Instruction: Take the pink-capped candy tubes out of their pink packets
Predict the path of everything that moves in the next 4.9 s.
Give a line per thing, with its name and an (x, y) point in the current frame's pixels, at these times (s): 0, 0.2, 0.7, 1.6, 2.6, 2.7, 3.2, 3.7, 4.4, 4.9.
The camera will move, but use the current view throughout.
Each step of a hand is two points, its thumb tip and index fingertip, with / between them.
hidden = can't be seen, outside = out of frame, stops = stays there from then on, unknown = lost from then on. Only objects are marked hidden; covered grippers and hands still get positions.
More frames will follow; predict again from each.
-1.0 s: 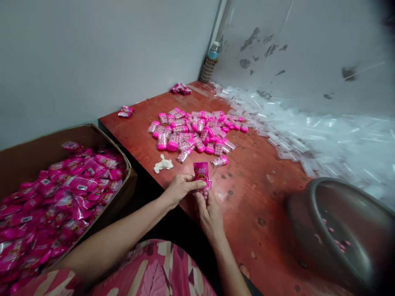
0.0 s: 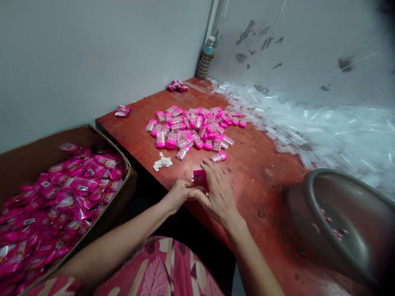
pink-capped candy tube: (201, 183) (197, 181) (187, 176) hidden hidden hidden hidden hidden hidden hidden
pink packet: (199, 178) (195, 177) (186, 172) hidden hidden hidden hidden hidden hidden hidden
pink-capped candy tube: (218, 157) (218, 157) (218, 157) (218, 157) (225, 157) (226, 160) (202, 185) (203, 185) (188, 177) hidden
pink packet: hidden hidden hidden (202, 184) (185, 170) (184, 169) (192, 169) (198, 171) (186, 172) hidden
left hand: (205, 188)/(205, 193) (203, 188)/(199, 196) (182, 178)/(184, 184) (201, 183)/(205, 175) (187, 171)/(187, 173) (186, 169)/(187, 171) (194, 168)/(194, 172) (201, 175)/(201, 180) (187, 180)/(189, 184) (202, 188)/(204, 174)
right hand: (191, 191)/(199, 169) (181, 188)/(190, 172) (184, 182)/(190, 163) (210, 179)/(211, 173) (224, 160)/(227, 163) (224, 165)/(226, 169) (201, 191)/(195, 196) (201, 191)/(195, 195) (199, 189)/(201, 185) (215, 186)/(214, 185)

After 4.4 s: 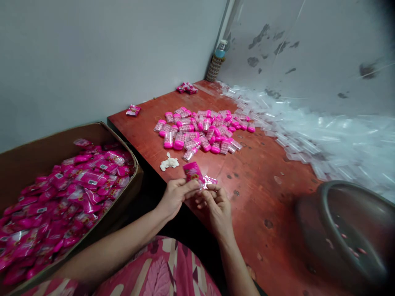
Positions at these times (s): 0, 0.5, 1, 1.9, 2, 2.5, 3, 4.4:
pink-capped candy tube: (225, 146) (225, 146) (225, 146) (224, 145) (223, 151) (207, 185) stops
pink packet: (210, 182) (210, 182) (214, 184) (192, 170) (188, 166) (200, 169) (207, 173) (210, 176)
left hand: (195, 182)/(196, 185) (209, 190)/(211, 177) (211, 188)/(214, 178) (193, 171)/(192, 175) (190, 166)/(189, 169) (201, 168)/(199, 172) (210, 179)/(210, 183) (211, 186)/(210, 194)
right hand: (205, 191)/(208, 188) (222, 189)/(220, 189) (220, 182)/(224, 176) (221, 148)/(224, 153) (221, 154)/(223, 159) (203, 190)/(203, 190) (204, 192)/(205, 193) (205, 194)/(204, 198)

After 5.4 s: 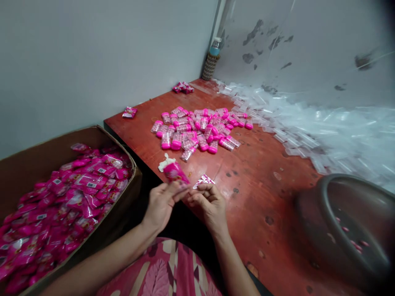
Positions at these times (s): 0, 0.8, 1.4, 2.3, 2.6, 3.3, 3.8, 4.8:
pink-capped candy tube: (213, 147) (213, 147) (213, 147) (203, 183) (205, 186) (204, 184) (152, 171) hidden
pink packet: (204, 183) (207, 187) (201, 183) (193, 167) (202, 169) (203, 170) (146, 166) hidden
left hand: (171, 182)/(179, 183) (204, 185)/(208, 181) (202, 182)/(202, 187) (193, 164)/(192, 167) (205, 171)/(204, 175) (207, 179)/(207, 185) (155, 181)/(168, 175) (204, 186)/(206, 181)
right hand: (197, 192)/(202, 189) (220, 187)/(220, 185) (214, 164)/(211, 160) (201, 188)/(198, 191) (203, 190)/(200, 193) (206, 192)/(206, 187) (208, 188)/(210, 187) (222, 191)/(219, 194)

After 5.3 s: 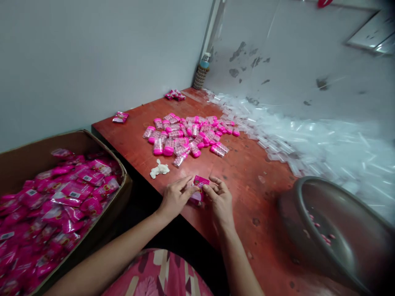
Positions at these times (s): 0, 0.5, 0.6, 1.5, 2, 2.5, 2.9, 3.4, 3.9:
pink-capped candy tube: (218, 150) (218, 150) (218, 150) (218, 150) (216, 148) (204, 184) (200, 190) stops
pink packet: (199, 187) (193, 186) (194, 184) (192, 186) (181, 177) (183, 173) (190, 174) (196, 173) (201, 176)
left hand: (197, 188)/(197, 178) (191, 180)/(194, 187) (191, 179)/(194, 186) (194, 182)/(196, 186) (183, 174)/(183, 180) (182, 170)/(182, 172) (190, 172)/(190, 174) (198, 177)/(199, 179) (206, 186)/(205, 191)
right hand: (206, 185)/(210, 179) (205, 183)/(210, 179) (205, 181)/(208, 177) (199, 179)/(201, 175) (217, 153)/(218, 151) (204, 191)/(201, 195) (200, 196)/(197, 201) stops

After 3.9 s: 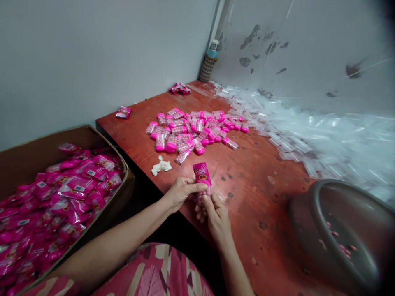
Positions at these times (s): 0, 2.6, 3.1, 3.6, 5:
pink packet: (195, 189) (195, 189) (195, 189) (195, 189) (203, 185)
left hand: (207, 186)/(206, 191) (20, 218)/(10, 208) (21, 231)/(5, 233) (164, 171)/(167, 161) (200, 185)/(205, 191)

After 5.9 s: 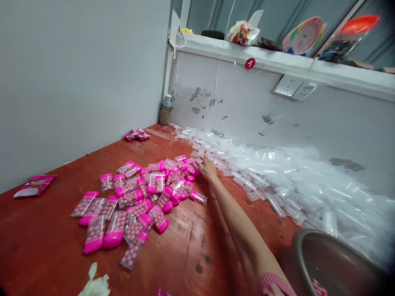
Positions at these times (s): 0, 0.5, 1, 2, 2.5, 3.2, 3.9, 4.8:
pink-capped candy tube: hidden hidden hidden (189, 269) outside outside outside hidden
right hand: (197, 163)/(199, 159) (186, 174)/(187, 169) (176, 213)/(183, 198) (195, 280)/(191, 255) outside outside outside outside

